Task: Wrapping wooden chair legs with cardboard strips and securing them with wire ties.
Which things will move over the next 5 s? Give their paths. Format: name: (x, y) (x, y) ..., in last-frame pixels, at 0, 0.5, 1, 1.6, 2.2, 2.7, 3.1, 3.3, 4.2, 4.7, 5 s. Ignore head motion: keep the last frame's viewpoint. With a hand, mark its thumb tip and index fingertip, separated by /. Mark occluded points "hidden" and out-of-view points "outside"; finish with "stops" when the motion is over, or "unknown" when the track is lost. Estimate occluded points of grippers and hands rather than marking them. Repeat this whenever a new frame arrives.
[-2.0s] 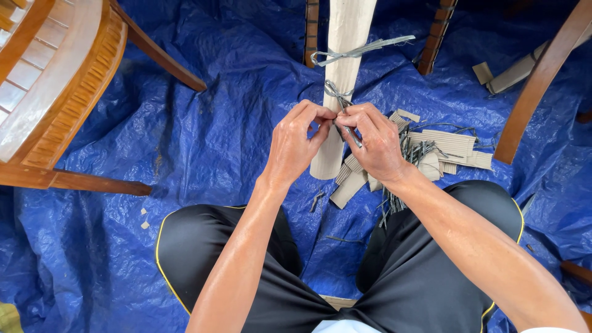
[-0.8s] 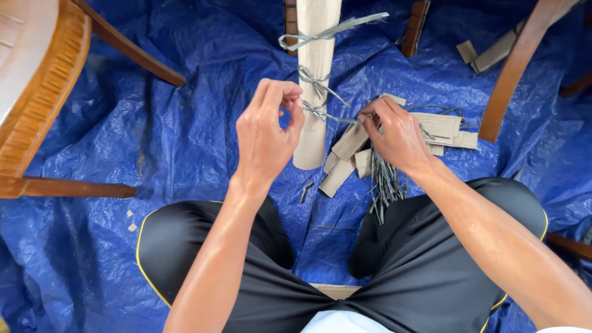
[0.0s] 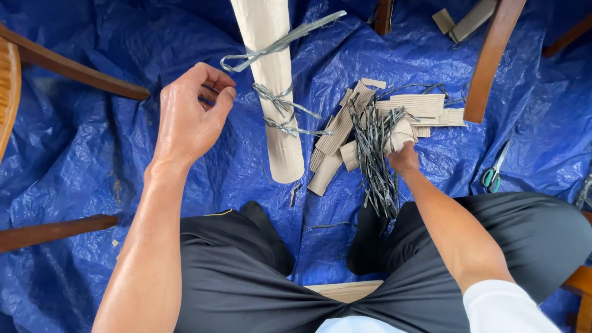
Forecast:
gray plastic tie: hidden (384, 145) (378, 102) (335, 30) outside outside outside outside (262, 12) (277, 9) (264, 10)
left hand: (232, 89)/(228, 86) (234, 92)/(232, 87) (233, 82)/(234, 79) outside outside outside (263, 53)/(226, 6) (274, 51)/(235, 4) (257, 28)/(249, 23) (269, 5)/(285, 17) outside/(236, 1)
right hand: (388, 154)/(405, 144) (380, 156)/(396, 150) (379, 93)/(385, 93) outside outside outside outside (291, 8)/outside (281, 24)/(266, 10) (277, 26)/(289, 25) (286, 19)/(296, 18)

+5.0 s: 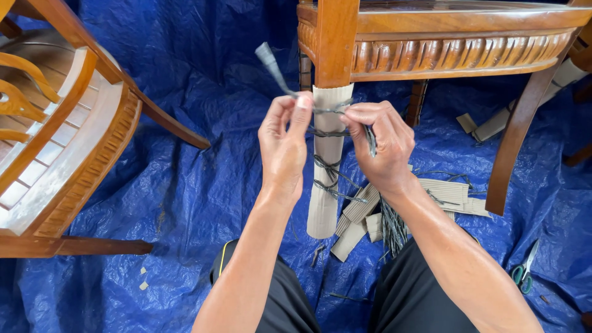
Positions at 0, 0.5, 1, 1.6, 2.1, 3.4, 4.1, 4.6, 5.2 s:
gray plastic tie: (329, 109) (331, 103) (330, 105) (312, 104) (325, 103) (312, 103) (311, 105) (311, 103) (316, 107)
left hand: (304, 100)/(311, 102) (270, 79)/(282, 88) (276, 75)/(288, 95) (279, 84)/(289, 101) (338, 109)/(337, 102) (317, 111)/(316, 101) (310, 122)/(302, 117) (323, 121)/(319, 112) (304, 113)/(297, 114)
right hand: (343, 116)/(350, 116) (363, 106)/(374, 111) (352, 113)/(357, 103) (336, 101)/(342, 103) (324, 119)/(325, 108) (328, 111)/(329, 98) (331, 106)/(338, 99) (326, 105)/(328, 100) (351, 94)/(357, 100)

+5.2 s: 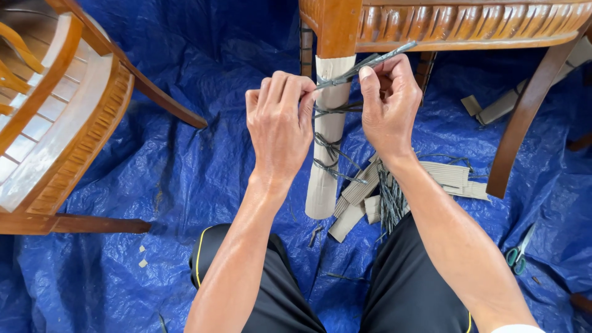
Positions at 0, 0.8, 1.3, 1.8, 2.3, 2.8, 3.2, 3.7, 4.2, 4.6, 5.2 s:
gray plastic tie: (337, 80) (322, 78) stops
gray plastic tie: hidden hidden hidden (410, 214) (423, 201) (337, 150) (325, 154) (327, 170) (326, 187) stops
left hand: (317, 90)/(310, 91) (301, 80)/(291, 78) (306, 81)/(299, 81) (301, 85)/(295, 83) (292, 94)/(287, 79) (297, 147)/(314, 127) (305, 155)/(315, 129) (305, 168)/(299, 170) (313, 195)/(308, 196) (324, 197)/(319, 189) (322, 188)/(318, 189)
right hand: (368, 70)/(373, 76) (398, 189)/(401, 189) (409, 223)/(415, 215) (411, 221)/(412, 221) (422, 209)/(419, 210) (342, 162)/(340, 161) (344, 163)/(342, 160) (357, 177)/(361, 182) (336, 198)/(344, 198) (322, 200)/(334, 202) (331, 187)/(328, 179)

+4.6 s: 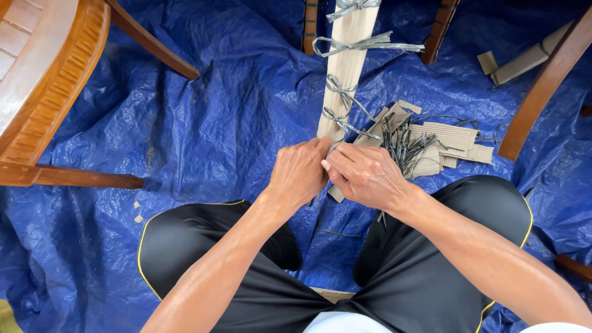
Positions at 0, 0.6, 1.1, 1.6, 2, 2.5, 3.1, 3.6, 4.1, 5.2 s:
gray plastic tie: (330, 150) (327, 148) (321, 144) (334, 148) (332, 148) (334, 145) (328, 132) (333, 135) (327, 143) (329, 137)
left hand: (326, 161)/(322, 153) (325, 152)/(321, 152) (332, 169)/(325, 170) (336, 149)/(330, 149) (323, 138)/(318, 140) (326, 130)/(315, 151) (297, 115)/(304, 123) (329, 139)/(330, 121) (326, 140)/(329, 133) (320, 128)/(326, 118)
right hand: (325, 165)/(338, 167) (336, 151)/(333, 142) (333, 148)/(331, 141) (334, 154)/(329, 146) (337, 154)/(334, 147) (330, 154)/(333, 147) (352, 147)/(358, 148) (350, 148)/(351, 144) (334, 141)/(332, 136) (334, 141)/(331, 137)

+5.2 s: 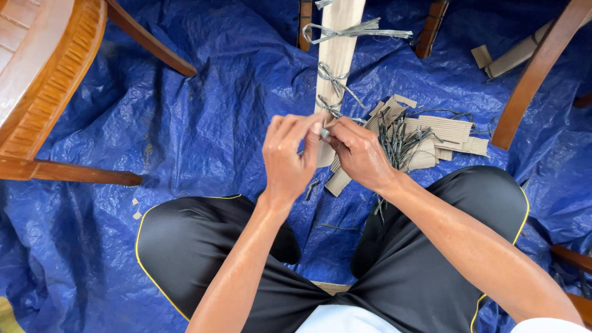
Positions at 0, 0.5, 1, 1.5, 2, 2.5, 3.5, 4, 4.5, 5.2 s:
gray plastic tie: hidden hidden hidden hidden hidden hidden (383, 137) (307, 133) (318, 154) (317, 165)
left hand: (316, 124)/(322, 115) (316, 136)/(317, 128) (321, 123)/(315, 128) (320, 118)/(322, 121) (312, 114)/(313, 114) (268, 60)/(258, 41) (289, 119)/(288, 110) (298, 136)/(302, 136) (305, 146)/(297, 149) (322, 185)/(314, 186)
right hand: (330, 138)/(327, 133) (329, 143)/(323, 134) (327, 131)/(332, 130) (331, 135)/(339, 132) (350, 151)/(361, 147) (413, 173)/(414, 171) (382, 140)/(383, 130) (334, 134)/(335, 130) (337, 170)/(340, 168) (319, 159)/(320, 147)

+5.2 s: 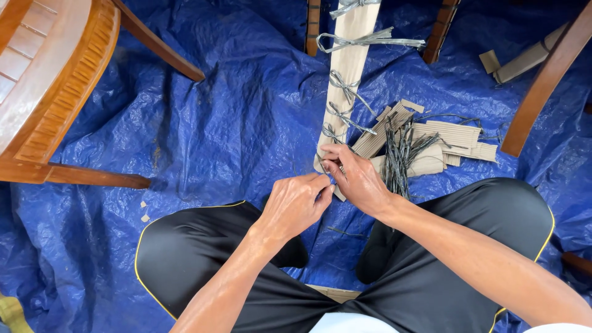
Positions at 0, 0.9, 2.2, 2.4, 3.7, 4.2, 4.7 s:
gray plastic tie: (324, 168) (329, 163) (327, 150) (329, 150) (320, 151) (318, 149) (330, 155)
left hand: (329, 189)/(322, 189) (324, 155)/(320, 159) (292, 128)/(298, 132) (297, 130)/(301, 137) (301, 136)/(302, 137) (300, 150)/(299, 153) (330, 145)/(329, 144)
right hand: (326, 163)/(327, 151) (338, 170)/(333, 162) (356, 168)/(344, 162) (357, 166)/(345, 162) (335, 160)/(330, 157) (337, 155)/(332, 150) (333, 156)/(334, 151)

